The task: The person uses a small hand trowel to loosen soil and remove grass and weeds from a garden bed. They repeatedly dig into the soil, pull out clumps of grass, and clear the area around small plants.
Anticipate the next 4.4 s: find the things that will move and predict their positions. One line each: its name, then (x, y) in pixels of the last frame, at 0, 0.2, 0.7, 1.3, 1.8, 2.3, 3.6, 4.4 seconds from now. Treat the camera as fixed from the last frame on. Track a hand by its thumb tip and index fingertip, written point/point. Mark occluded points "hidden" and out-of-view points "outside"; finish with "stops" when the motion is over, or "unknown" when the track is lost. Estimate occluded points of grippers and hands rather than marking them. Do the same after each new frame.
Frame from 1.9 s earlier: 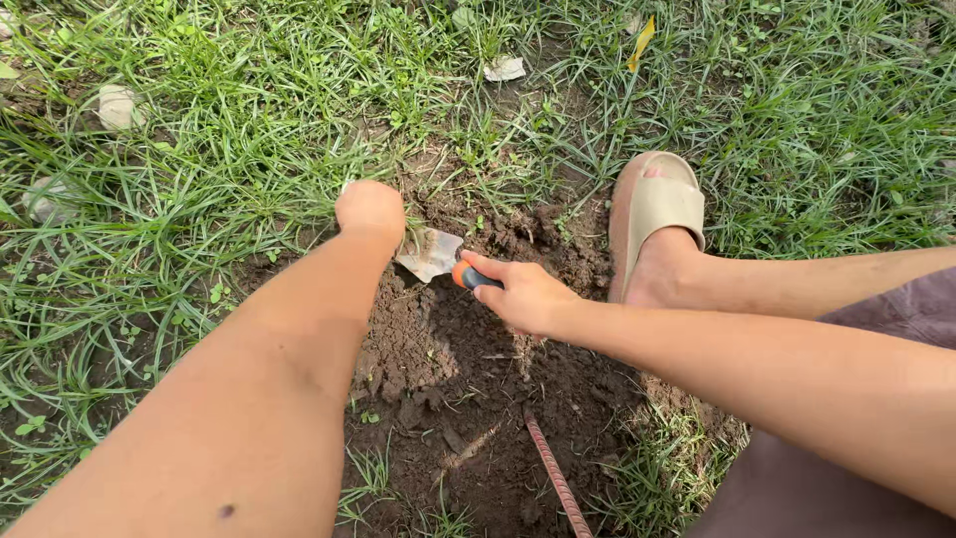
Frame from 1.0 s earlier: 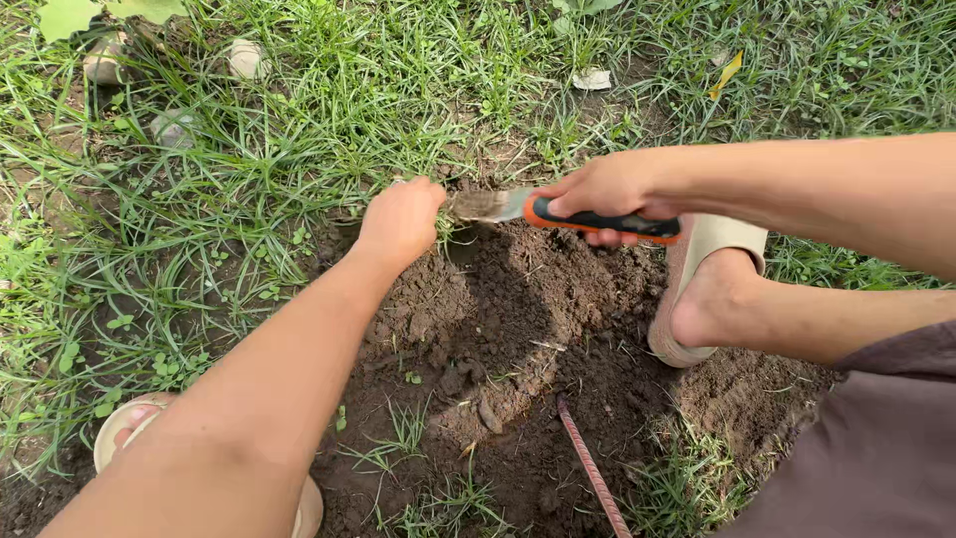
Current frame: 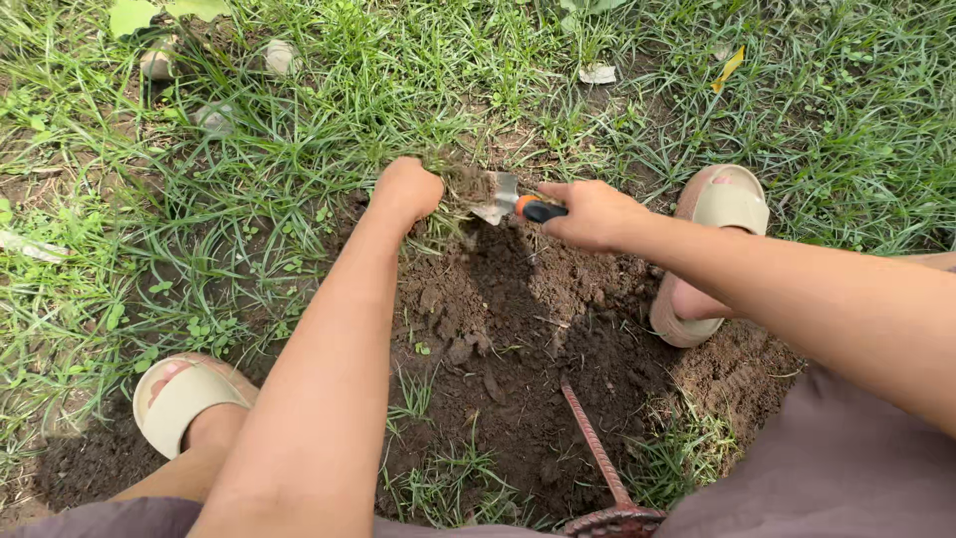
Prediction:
hand trowel with orange and black handle: (518, 203) (521, 109) (530, 265) (504, 221) (519, 203) (529, 174) (517, 176) (499, 142)
grass clump with soil-covered roots: (447, 191) (439, 158) (456, 283) (434, 311) (420, 230) (434, 210) (431, 126) (461, 278)
left hand: (426, 183)/(421, 179) (413, 148)/(422, 147) (443, 278)/(441, 285) (422, 299)/(414, 307) (396, 212)/(397, 239) (414, 220)/(418, 210) (418, 127)/(419, 119) (446, 276)/(454, 270)
right hand: (552, 230)/(542, 185) (562, 155)/(554, 135) (574, 294)/(563, 255) (549, 291)/(556, 257) (555, 270)/(563, 249) (565, 196)/(535, 166) (548, 215)/(530, 168) (539, 184)/(506, 131)

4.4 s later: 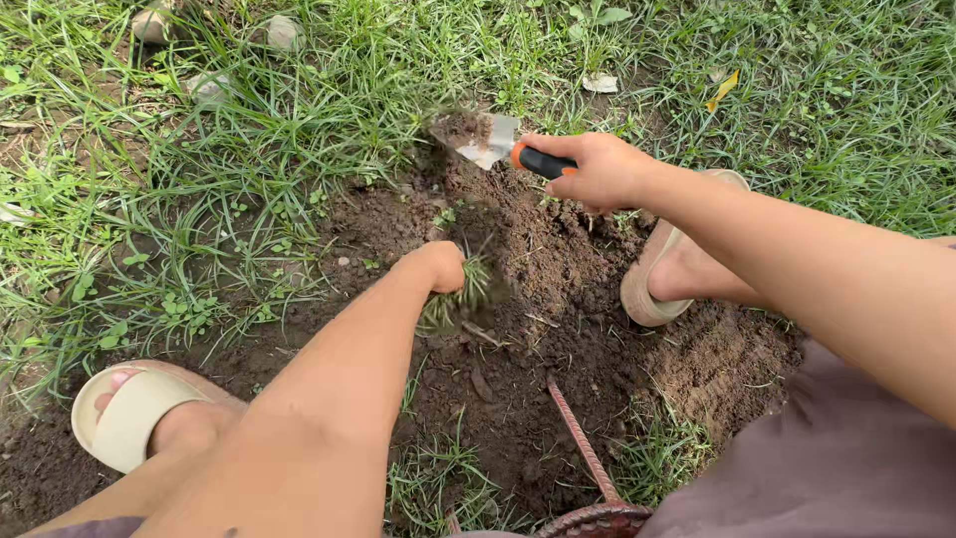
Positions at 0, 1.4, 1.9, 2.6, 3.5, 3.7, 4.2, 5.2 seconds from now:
hand trowel with orange and black handle: (512, 151) (530, 211) (464, 163) (465, 193) (499, 40) (470, 104) (486, 214) (507, 135)
grass clump with soil-covered roots: (460, 284) (427, 205) (419, 181) (392, 156) (409, 233) (416, 278) (421, 307) (390, 305)
left hand: (446, 281)/(453, 275) (417, 213)/(417, 207) (388, 175)/(400, 162) (373, 147)/(371, 148) (389, 225)/(390, 229) (388, 274)/(396, 283) (397, 293)/(393, 309) (369, 292)/(359, 273)
right hand: (549, 194)/(520, 142) (579, 246)/(540, 208) (489, 172)/(471, 152) (494, 225)/(478, 183) (560, 107)/(536, 44) (489, 209)/(514, 146) (514, 292)/(525, 248) (544, 205)/(536, 173)

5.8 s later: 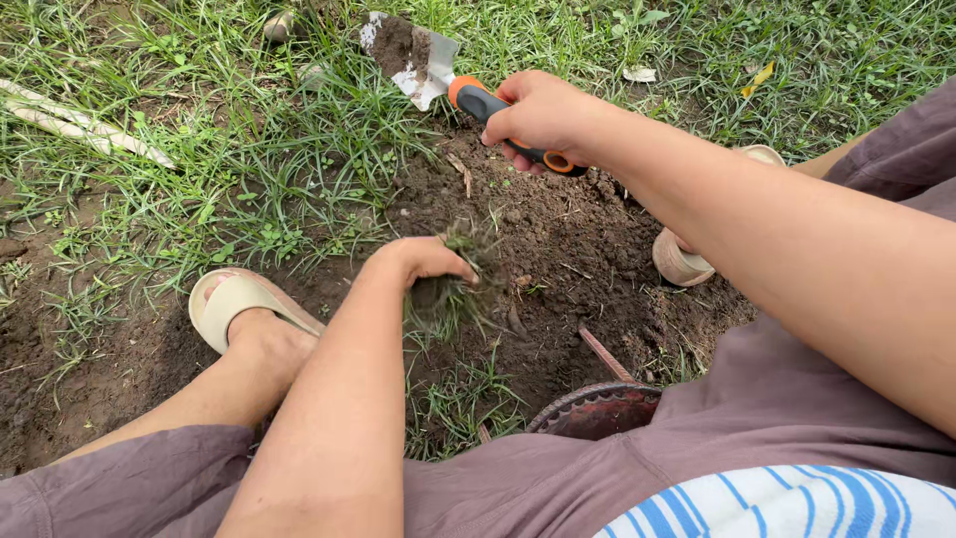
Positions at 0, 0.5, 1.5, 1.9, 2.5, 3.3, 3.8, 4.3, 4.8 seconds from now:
hand trowel with orange and black handle: (453, 87) (464, 198) (455, 212) (434, 167) (440, 164) (449, 195) (427, 190) (422, 237) (432, 183)
grass clump with soil-covered roots: (456, 281) (454, 341) stops
bunch of long grass blades with roots: hidden hidden hidden hidden (347, 228) (385, 251) (339, 242) (357, 233) (361, 243)
left hand: (470, 280)/(447, 256) (420, 263)/(417, 265) (392, 214)/(391, 221) (389, 226)/(390, 235) (348, 234)/(335, 233) (373, 266)/(373, 268) (332, 256)/(325, 240) (353, 248)/(349, 250) (358, 257)/(355, 265)
right hand: (487, 140)/(493, 129) (488, 210)/(496, 213) (489, 236)/(470, 207) (469, 168)/(447, 160) (479, 159)/(448, 154) (506, 173)/(485, 170) (469, 184)/(440, 176) (452, 255)/(420, 227) (473, 179)/(437, 172)

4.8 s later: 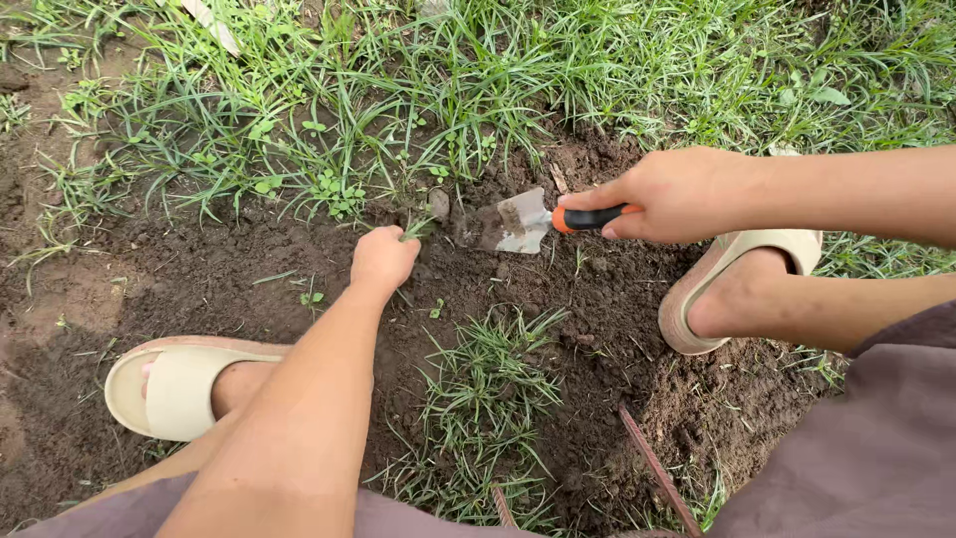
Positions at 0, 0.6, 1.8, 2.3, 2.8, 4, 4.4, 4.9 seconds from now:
hand trowel with orange and black handle: (553, 220) (471, 281) (541, 196) (571, 199) (561, 227) (626, 160) (583, 208) (582, 221)
bunch of long grass blades with roots: (414, 229) (401, 232) (445, 175) (432, 210) (462, 238) (516, 176) (510, 126) (490, 175)
left hand: (407, 245)/(399, 249) (402, 237)/(393, 246) (437, 185)/(434, 175) (407, 200)/(415, 204) (441, 216)/(439, 217) (495, 178)/(497, 175) (513, 151)/(507, 149) (485, 165)/(478, 165)
right hand: (610, 238)/(562, 207) (502, 316)/(482, 272) (580, 221)/(544, 189) (635, 228)/(575, 199) (601, 250)/(567, 224) (656, 183)/(629, 164) (602, 253)/(593, 204) (601, 264)/(589, 219)

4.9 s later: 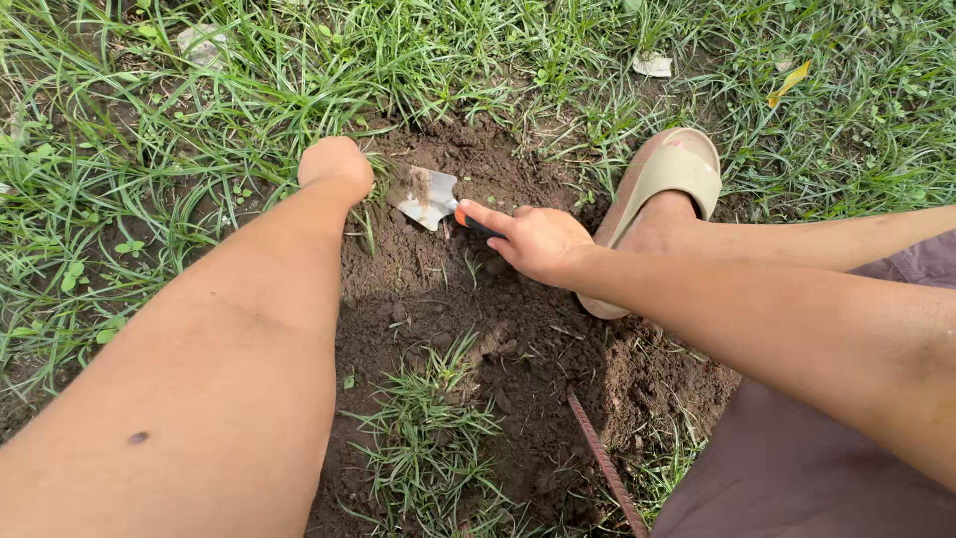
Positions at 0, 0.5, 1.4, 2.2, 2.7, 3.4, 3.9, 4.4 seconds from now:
hand trowel with orange and black handle: (456, 209) (488, 121) (440, 198) (445, 184) (456, 186) (438, 152) (458, 139) (467, 102)
bunch of long grass blades with roots: (363, 179) (369, 202) (365, 195) (392, 148) (404, 194) (370, 137) (355, 148) (369, 165)
left hand: (350, 172)/(346, 173) (357, 206)/(356, 200) (350, 194)/(353, 191) (373, 146)/(369, 141) (376, 196)/(379, 195) (356, 130)/(351, 114) (331, 124)/(329, 126) (365, 165)/(365, 161)
right hand: (492, 247)/(463, 204) (568, 144)/(501, 123) (488, 238)/(447, 198) (479, 229)/(445, 182) (511, 227)/(457, 193) (472, 194)/(441, 148) (504, 167)/(457, 132) (526, 126)/(482, 82)

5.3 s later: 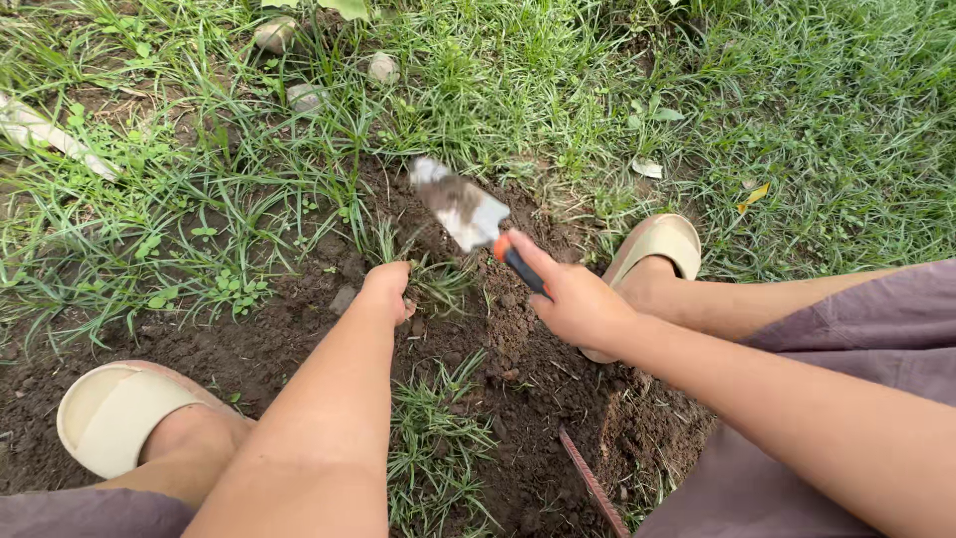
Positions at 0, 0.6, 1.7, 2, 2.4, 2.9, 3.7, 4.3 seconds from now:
hand trowel with orange and black handle: (497, 244) (538, 201) (423, 233) (437, 241) (485, 136) (524, 211) (485, 180) (425, 231)
bunch of long grass blades with roots: (421, 273) (422, 321) (368, 231) (367, 228) (369, 145) (430, 269) (367, 268) (373, 214)
left hand: (408, 269)/(407, 279) (396, 321)/(404, 317) (345, 216)/(341, 215) (332, 220)/(332, 220) (355, 155)/(361, 150) (409, 259)/(402, 272) (347, 256)/(350, 250) (346, 191)/(346, 192)
right hand: (540, 303)/(520, 236) (568, 248)/(563, 193) (452, 255)/(430, 223) (469, 265)/(443, 228) (525, 160)/(503, 123) (553, 245)/(541, 199) (535, 197)/(505, 176) (453, 263)/(434, 224)

